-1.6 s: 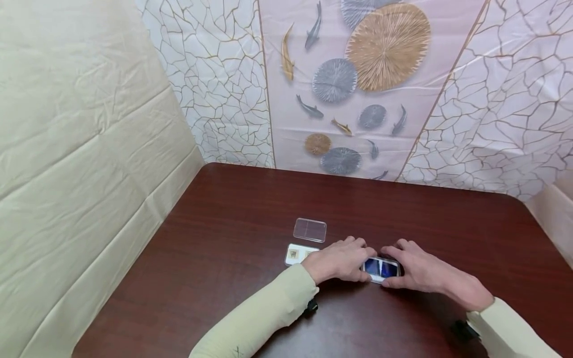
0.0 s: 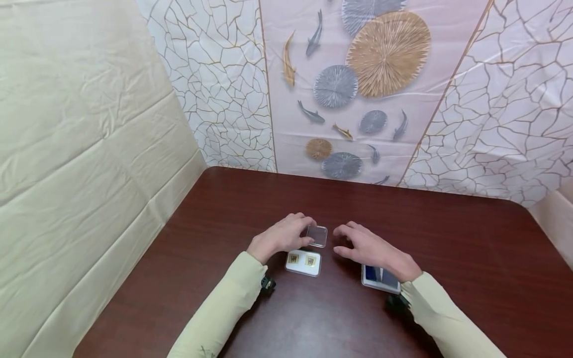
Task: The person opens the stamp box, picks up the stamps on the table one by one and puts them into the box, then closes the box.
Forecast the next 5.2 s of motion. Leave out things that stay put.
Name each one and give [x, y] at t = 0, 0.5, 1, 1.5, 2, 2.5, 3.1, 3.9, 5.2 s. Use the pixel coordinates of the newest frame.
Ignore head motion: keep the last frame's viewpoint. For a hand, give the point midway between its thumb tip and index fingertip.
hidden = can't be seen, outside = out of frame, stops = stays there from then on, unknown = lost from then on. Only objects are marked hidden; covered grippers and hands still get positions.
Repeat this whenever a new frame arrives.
clear plastic box lid: [312, 235] [313, 234] [312, 234] [312, 234] [312, 235] [309, 240] [307, 249] [306, 260] [304, 261]
left hand: [320, 233] [315, 231] [311, 232] [310, 232] [308, 235] [307, 239] [305, 249] [303, 258] [303, 261]
right hand: [339, 243] [330, 236] [323, 237] [323, 238] [323, 238] [323, 244] [322, 253] [318, 262] [317, 266]

